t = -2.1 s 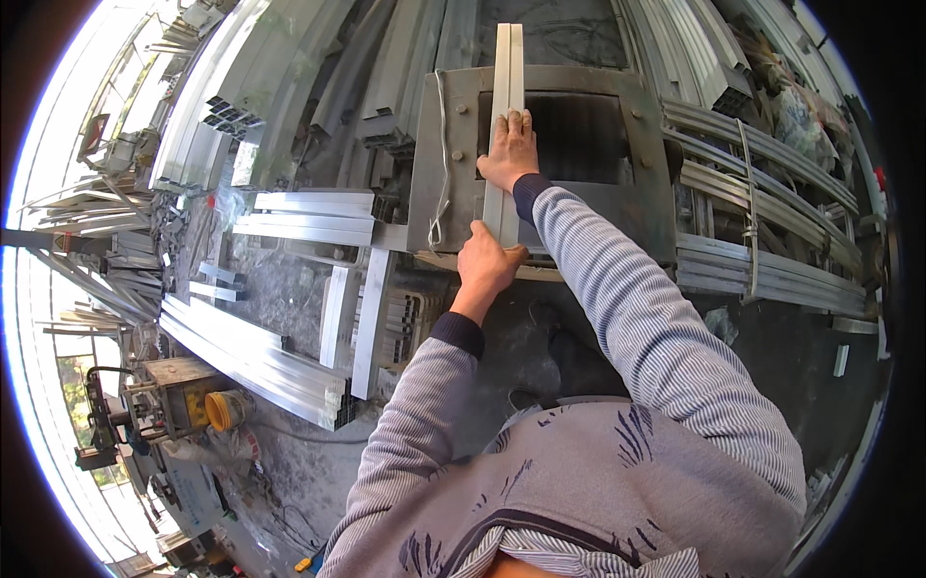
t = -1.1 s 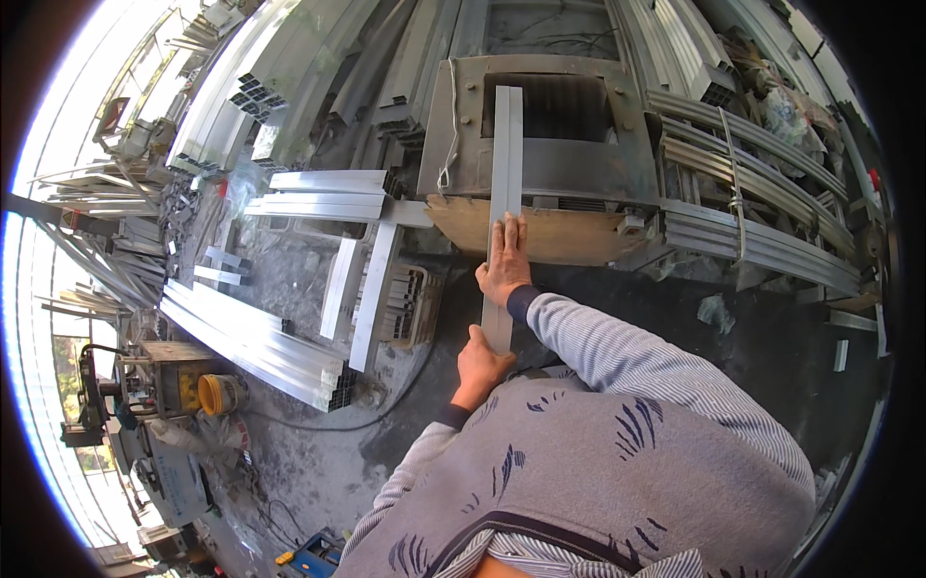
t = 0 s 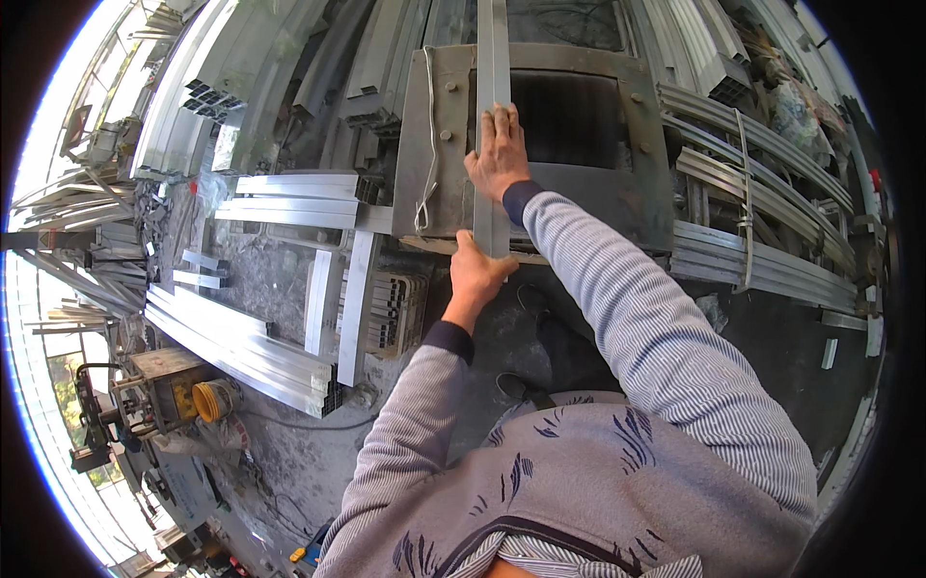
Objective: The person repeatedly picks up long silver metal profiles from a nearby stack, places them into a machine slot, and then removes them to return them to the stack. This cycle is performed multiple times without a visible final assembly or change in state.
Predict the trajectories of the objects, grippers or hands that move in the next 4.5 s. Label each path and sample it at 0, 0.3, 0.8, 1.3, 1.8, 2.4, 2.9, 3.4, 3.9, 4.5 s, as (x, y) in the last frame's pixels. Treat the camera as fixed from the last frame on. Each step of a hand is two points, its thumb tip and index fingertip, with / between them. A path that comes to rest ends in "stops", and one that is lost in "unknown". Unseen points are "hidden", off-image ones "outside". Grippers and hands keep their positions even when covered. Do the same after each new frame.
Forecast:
pair of silver metal profiles: (493, 116) (500, 168) (492, 248) (479, 212) (516, 92) (512, 224) (503, 272) (516, 240) (523, 205) (522, 231)
left hand: (511, 258)/(477, 242) (512, 318)/(482, 298) (496, 393)/(468, 373) (491, 364)/(461, 342) (523, 219)/(486, 204) (512, 372)/(485, 352) (499, 413)/(474, 395) (527, 365)/(529, 340) (539, 305)/(549, 298) (537, 335)/(545, 332)
right hand: (474, 151)/(487, 112) (480, 211)/(494, 168) (469, 306)/(484, 265) (457, 270)/(473, 225) (493, 114)/(510, 80) (488, 280)/(504, 231) (494, 315)/(517, 265) (511, 220)/(517, 218) (512, 175)/(531, 123) (514, 204)/(526, 147)

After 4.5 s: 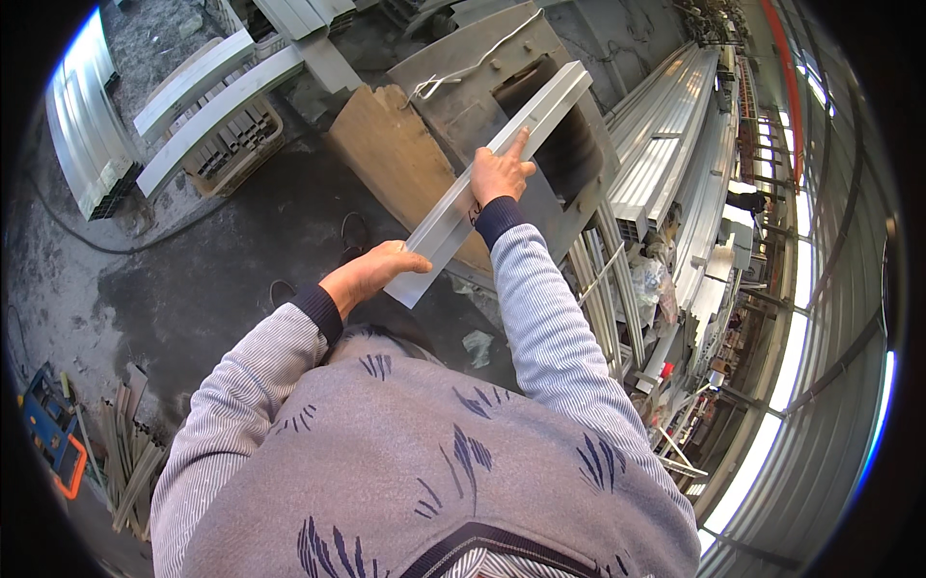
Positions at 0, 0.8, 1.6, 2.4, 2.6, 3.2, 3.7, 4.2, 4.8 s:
pair of silver metal profiles: (480, 176) (458, 199) (505, 140) (478, 152) (474, 155) (457, 169) (415, 201) (364, 242) (454, 95)
left hand: (427, 264)/(425, 267) (396, 294)/(400, 291) (432, 237)/(412, 204) (401, 261)/(390, 220) (398, 266)/(385, 224) (368, 288)/(357, 250) (316, 319)/(307, 279) (266, 351)/(256, 306) (306, 287)/(274, 237)
right hand: (487, 153)/(533, 132) (461, 174)/(512, 150) (523, 127)/(539, 124) (482, 128)/(525, 116) (480, 131)/(523, 120) (454, 148)/(504, 132) (404, 179)/(466, 166) (409, 240)/(396, 182) (406, 124)/(449, 113)

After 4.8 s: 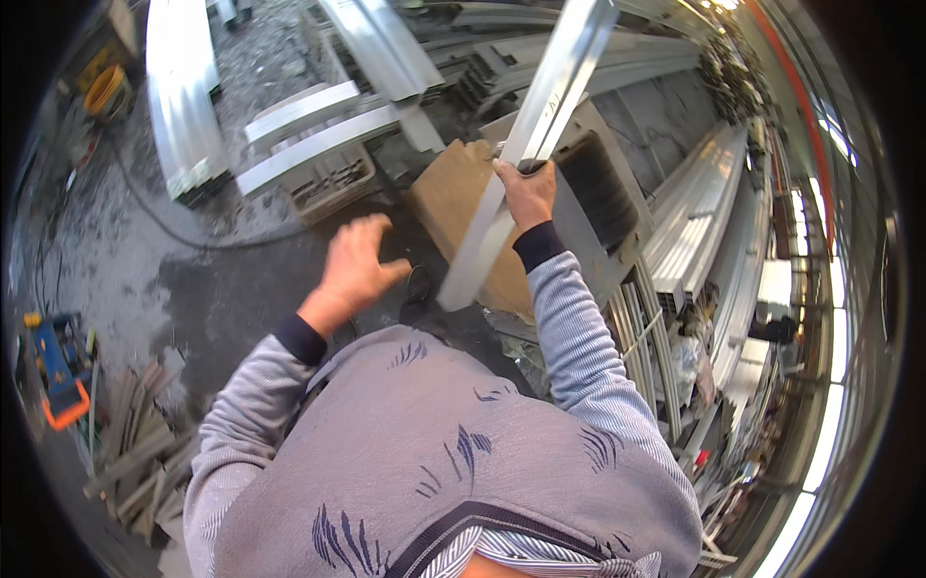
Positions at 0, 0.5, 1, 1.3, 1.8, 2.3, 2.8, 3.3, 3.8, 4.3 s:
pair of silver metal profiles: (528, 144) (534, 209) (570, 180) (537, 196) (504, 217) (511, 213) (569, 170) (568, 174) (555, 189) (545, 197)
left hand: (404, 266)/(387, 222) (467, 290)/(454, 278) (523, 232)/(513, 233) (463, 266)/(454, 261) (419, 297)/(413, 291) (422, 297)/(415, 291) (518, 224)/(504, 225) (512, 231)/(500, 232) (495, 251)/(483, 251) (477, 265)/(466, 264)
right hand: (495, 160)/(524, 159) (533, 192)/(551, 204) (569, 162)/(592, 156) (529, 181)/(558, 175) (491, 203)/(522, 194) (497, 205)/(527, 195) (565, 155)/(586, 149) (562, 161)/(584, 153) (550, 173)/(574, 166) (537, 184)/(562, 174)

